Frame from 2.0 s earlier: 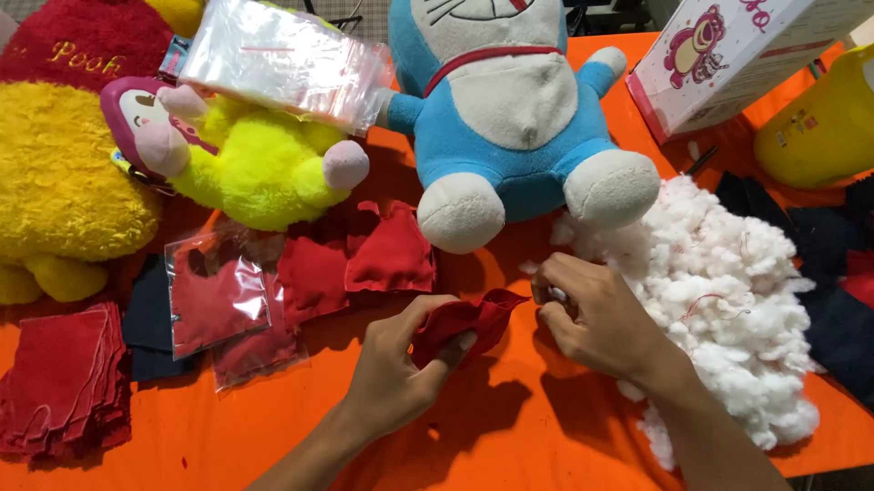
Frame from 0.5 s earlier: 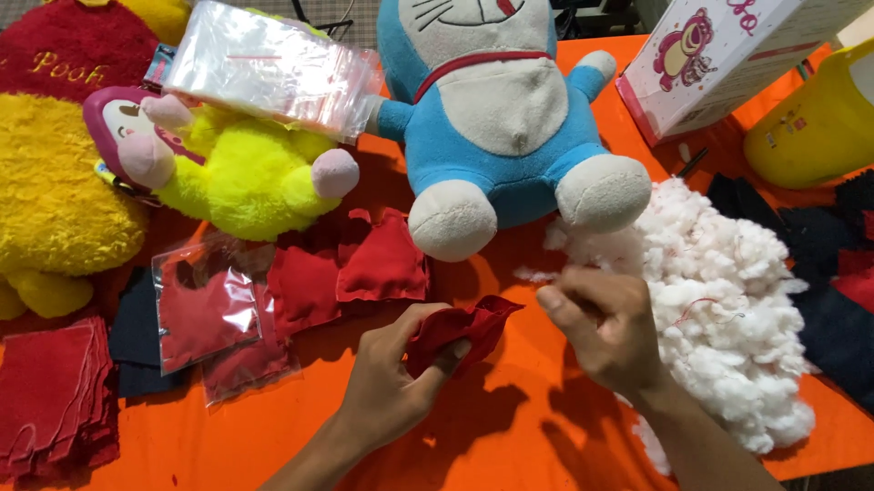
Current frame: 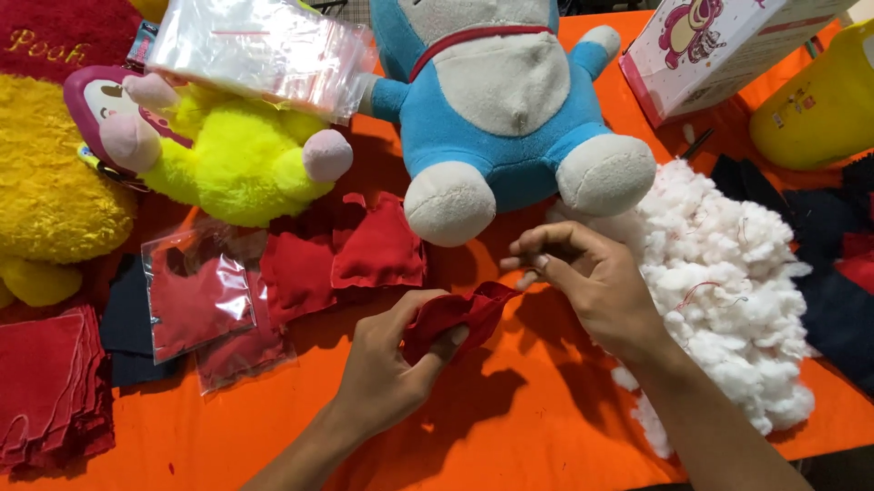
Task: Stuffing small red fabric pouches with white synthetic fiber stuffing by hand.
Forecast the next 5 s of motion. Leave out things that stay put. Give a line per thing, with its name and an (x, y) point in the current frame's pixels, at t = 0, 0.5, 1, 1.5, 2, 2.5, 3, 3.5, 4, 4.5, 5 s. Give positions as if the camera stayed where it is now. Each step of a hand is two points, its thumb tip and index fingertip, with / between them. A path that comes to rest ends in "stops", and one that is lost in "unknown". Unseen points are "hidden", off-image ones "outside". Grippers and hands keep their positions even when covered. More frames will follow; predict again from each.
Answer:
small red fabric pouch: (457, 318) (455, 320) (452, 322) (465, 329) (474, 329) (470, 328) (457, 326) stops
left hand: (463, 331)/(456, 302) (464, 334)/(463, 305) (465, 334)/(464, 304) (471, 344)/(472, 308) (461, 345)/(474, 310) (468, 347)/(472, 307) (463, 349)/(469, 299) (473, 338)/(463, 295) (470, 335)/(464, 294) (468, 334)/(463, 302) (469, 335)/(467, 305)
right hand: (535, 255)/(520, 247) (510, 296)/(499, 288) (504, 323)/(492, 298) (499, 334)/(494, 331) (505, 341)/(488, 335) (485, 344)/(482, 323) (489, 339)/(493, 322) (550, 293)/(509, 255) (528, 274)/(510, 250) (504, 311)/(506, 299) (500, 319)/(505, 294)

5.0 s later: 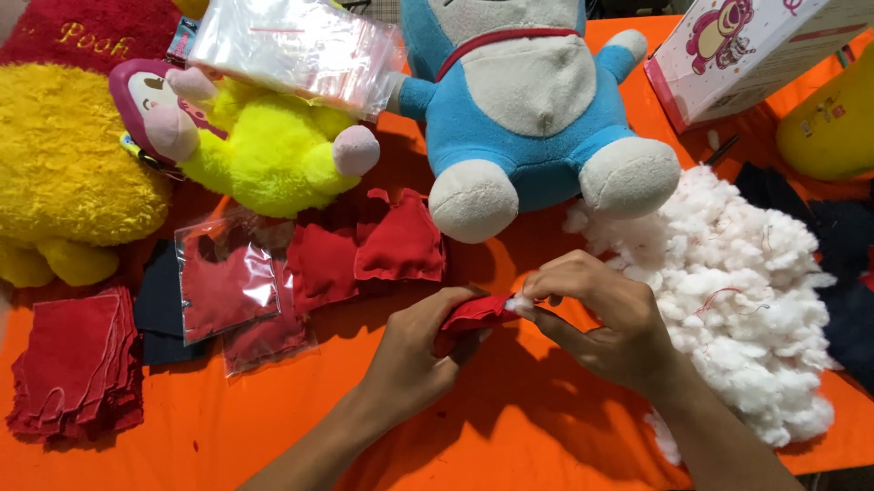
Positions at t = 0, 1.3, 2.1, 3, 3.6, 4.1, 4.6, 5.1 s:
small red fabric pouch: (475, 315) (479, 324) (482, 327) (485, 331) (484, 331) (484, 323) stops
right hand: (520, 315)/(526, 291) (514, 334)/(512, 311) (514, 344)/(501, 324) (506, 358)/(493, 342) (528, 349)/(516, 344) (537, 309)/(519, 263) (596, 282)/(543, 252) (601, 278)/(557, 245)

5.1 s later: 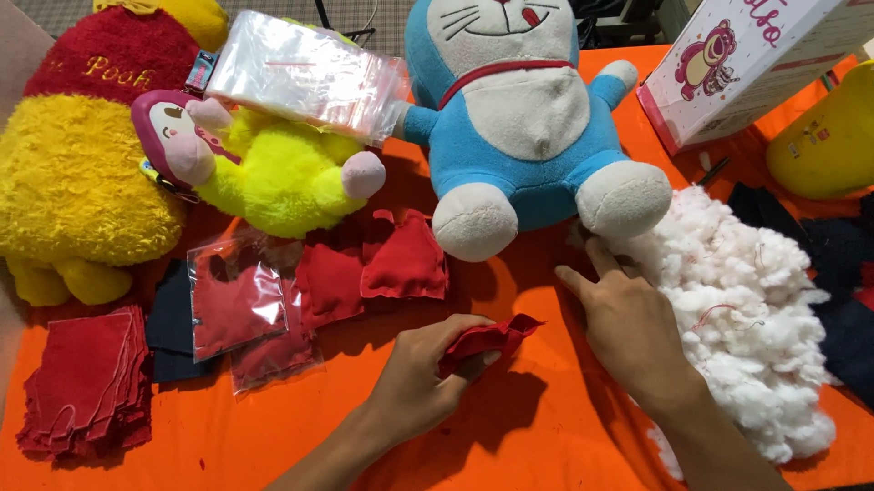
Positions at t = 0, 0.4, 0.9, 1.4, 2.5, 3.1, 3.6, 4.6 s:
tuft of white stuffing: hidden hidden hidden hidden hidden (548, 279) (536, 279) (526, 281)
right hand: (602, 295)/(558, 264) (609, 281)/(576, 244) (594, 280)/(570, 257) (581, 294)/(556, 276) (594, 309)/(542, 280) (555, 283)/(553, 269) (539, 292)/(534, 275) (526, 311)/(520, 302)

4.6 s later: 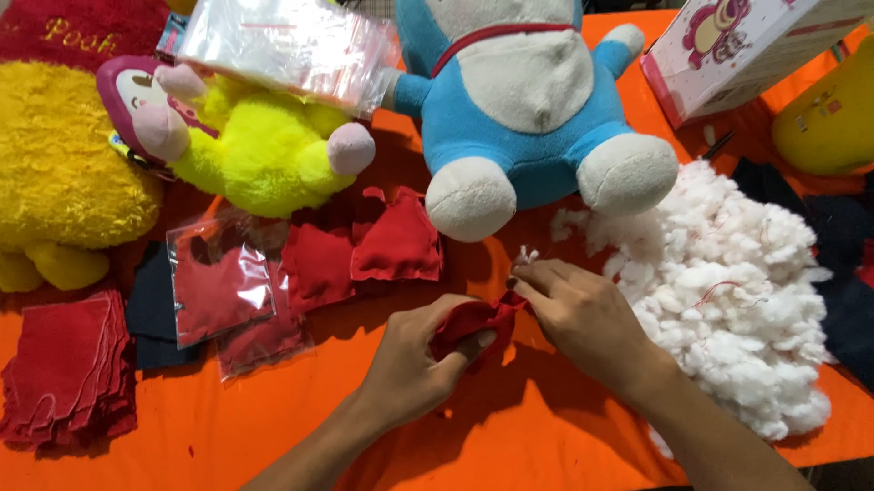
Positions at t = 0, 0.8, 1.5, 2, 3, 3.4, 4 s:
small red fabric pouch: (475, 325) (475, 315) (472, 319) (477, 321) (486, 338) (484, 336) (483, 325)
left hand: (491, 335)/(494, 313) (485, 328)/(486, 305) (486, 329)/(486, 306) (488, 337)/(492, 305) (502, 354)/(509, 319) (502, 357)/(498, 328) (492, 341)/(499, 312)
right hand: (524, 291)/(518, 282) (543, 275)/(532, 243) (514, 343)/(501, 301) (509, 325)/(518, 308) (503, 357)/(496, 342) (501, 347)/(508, 319) (514, 336)/(507, 309)

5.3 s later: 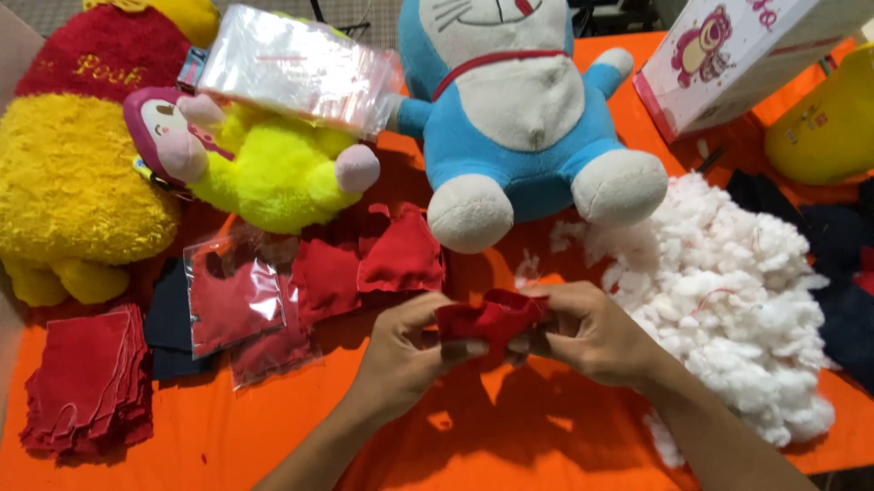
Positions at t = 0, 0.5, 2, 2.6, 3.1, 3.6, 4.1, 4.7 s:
small red fabric pouch: (490, 322) (479, 320) (470, 329) (478, 329) stops
tuft of white stuffing: (527, 269) (527, 269) (513, 309) (512, 319) hidden hidden hidden hidden
left hand: (486, 344)/(477, 333) (477, 336)/(469, 316) (476, 340)/(479, 308) (477, 345)/(483, 314) (481, 348)/(488, 314) stops
right hand: (512, 344)/(498, 327) (561, 291)/(537, 283) (523, 318)/(519, 306) (516, 344)/(521, 321) (510, 344)/(509, 319) (507, 352)/(509, 345) (506, 354)/(496, 341) (502, 351)/(497, 337)

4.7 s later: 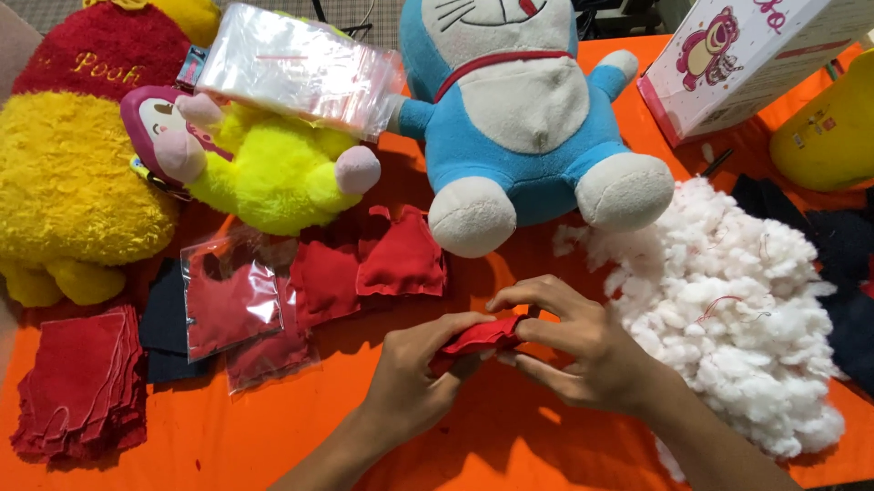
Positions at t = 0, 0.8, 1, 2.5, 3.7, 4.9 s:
tuft of white stuffing: (567, 239) (567, 239) (566, 235) (545, 281) (543, 277) hidden
right hand: (502, 357)/(497, 344) (577, 294)/(538, 265) (567, 281)/(548, 247) (573, 321)/(548, 283) (551, 283)/(551, 255) (512, 353)/(500, 321)

